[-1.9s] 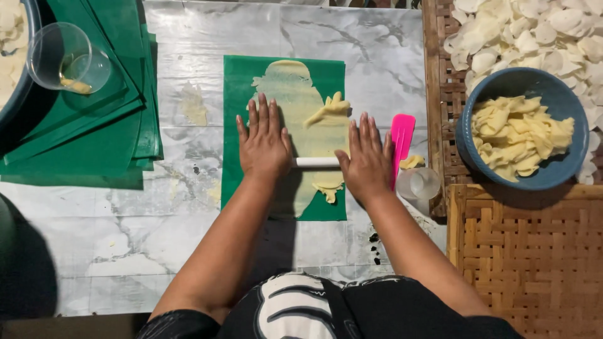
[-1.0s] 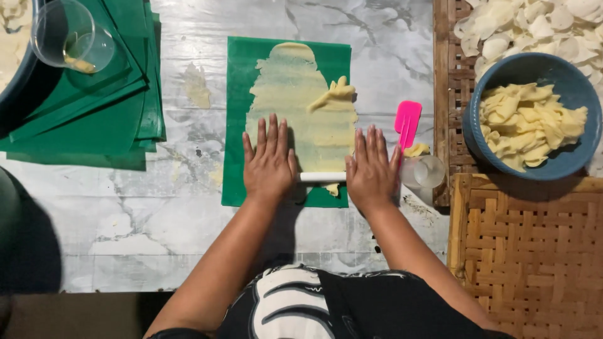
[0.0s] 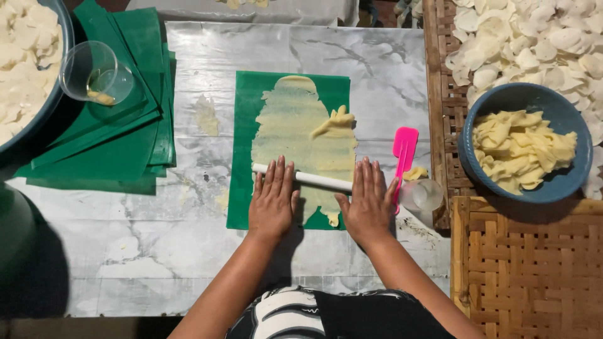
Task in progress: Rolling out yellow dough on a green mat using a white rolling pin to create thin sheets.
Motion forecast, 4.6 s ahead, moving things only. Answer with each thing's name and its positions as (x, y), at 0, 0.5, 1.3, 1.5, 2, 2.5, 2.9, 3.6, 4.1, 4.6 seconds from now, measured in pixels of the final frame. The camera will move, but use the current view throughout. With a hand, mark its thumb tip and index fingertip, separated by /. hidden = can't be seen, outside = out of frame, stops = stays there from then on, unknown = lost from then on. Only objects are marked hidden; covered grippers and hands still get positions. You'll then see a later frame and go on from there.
white rolling pin: (315, 180) (326, 132) (327, 131) (326, 113) (326, 116) (325, 127) (322, 122) (315, 140) (315, 108) (315, 123)
left hand: (299, 191)/(291, 163) (302, 96)/(290, 72) (293, 132)/(302, 117) (305, 113)/(307, 89) (305, 113)/(304, 90) (296, 127)/(299, 116) (302, 116)/(296, 92) (291, 155)/(290, 126) (294, 83)/(286, 63) (285, 128)/(290, 120)
right hand: (336, 193)/(358, 165) (345, 87)/(365, 66) (353, 143)/(357, 117) (347, 107)/(364, 88) (345, 112)/(364, 91) (342, 140)/(360, 112) (343, 113)/(362, 93) (334, 152)/(360, 131) (335, 76)/(353, 59) (342, 103)/(342, 105)

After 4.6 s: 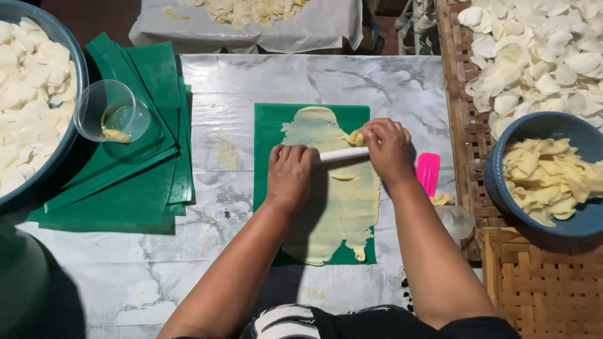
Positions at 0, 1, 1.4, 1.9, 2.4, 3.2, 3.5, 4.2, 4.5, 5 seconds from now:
white rolling pin: (339, 155) (346, 143) (342, 160) (341, 143) (343, 164) (335, 190) (339, 191) (336, 210) (336, 222) (332, 203)
left hand: (308, 162)/(314, 154) (328, 127)/(322, 106) (321, 165)/(317, 136) (321, 128)/(310, 104) (319, 126)/(306, 100) (308, 179)/(300, 152) (305, 151)/(289, 121) (305, 195)/(296, 165) (311, 218)/(303, 188) (296, 217)/(293, 205)
right hand: (366, 134)/(365, 136) (372, 120)/(384, 101) (365, 159)/(384, 137) (362, 123)/(378, 101) (371, 126)/(387, 108) (361, 184)/(376, 158) (377, 149)/(392, 127) (367, 193)/(375, 166) (363, 214)/(370, 187) (361, 247)/(361, 242)

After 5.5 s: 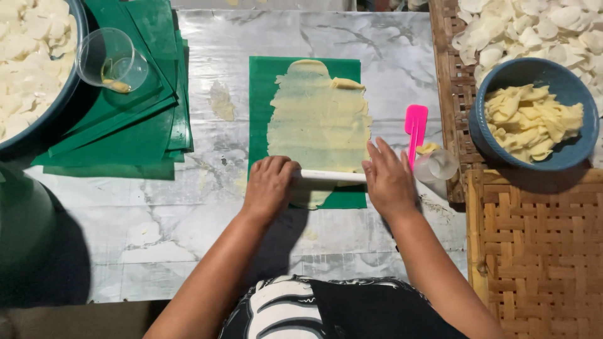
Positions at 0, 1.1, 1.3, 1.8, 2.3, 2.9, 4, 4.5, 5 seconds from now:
white rolling pin: (325, 176) (325, 178) (326, 183) (327, 156) (322, 133) (325, 92) (326, 102) (335, 76) (333, 76)
left hand: (293, 177)/(298, 167) (299, 176)/(291, 151) (293, 188)/(296, 164) (304, 140)/(294, 117) (300, 144)/(284, 120) (302, 49)/(290, 25) (306, 95)/(300, 73) (317, 77)/(318, 61) (315, 71)/(310, 46)
right hand: (364, 161)/(368, 143) (355, 170)/(366, 145) (353, 182)/(366, 156) (351, 128)/(362, 103) (341, 142)/(358, 118) (343, 58)/(357, 33) (343, 87)/(344, 70) (361, 68)/(369, 54) (355, 65)/(371, 46)

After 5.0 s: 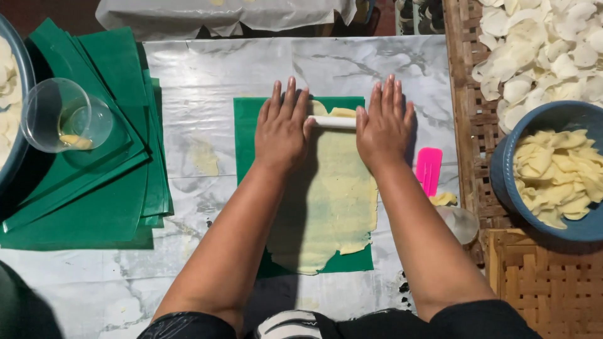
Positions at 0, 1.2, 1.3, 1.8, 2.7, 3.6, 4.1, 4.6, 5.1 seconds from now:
white rolling pin: (334, 122) (324, 105) (324, 108) (323, 104) (319, 96) (316, 175) (314, 211) (323, 246) (331, 248)
left hand: (312, 120)/(306, 90) (294, 74)/(282, 47) (294, 81)/(280, 53) (290, 76)/(276, 48) (285, 58)/(258, 34) (288, 146)/(273, 115) (284, 167)/(266, 135) (301, 238)/(291, 206) (303, 240)/(286, 212)
right hand: (360, 109)/(378, 85) (344, 70)/(366, 45) (341, 80)/(366, 52) (340, 69)/(353, 43) (337, 60)/(358, 59) (336, 147)/(347, 123) (340, 175)/(350, 148) (369, 259)/(362, 248) (359, 239)/(374, 211)

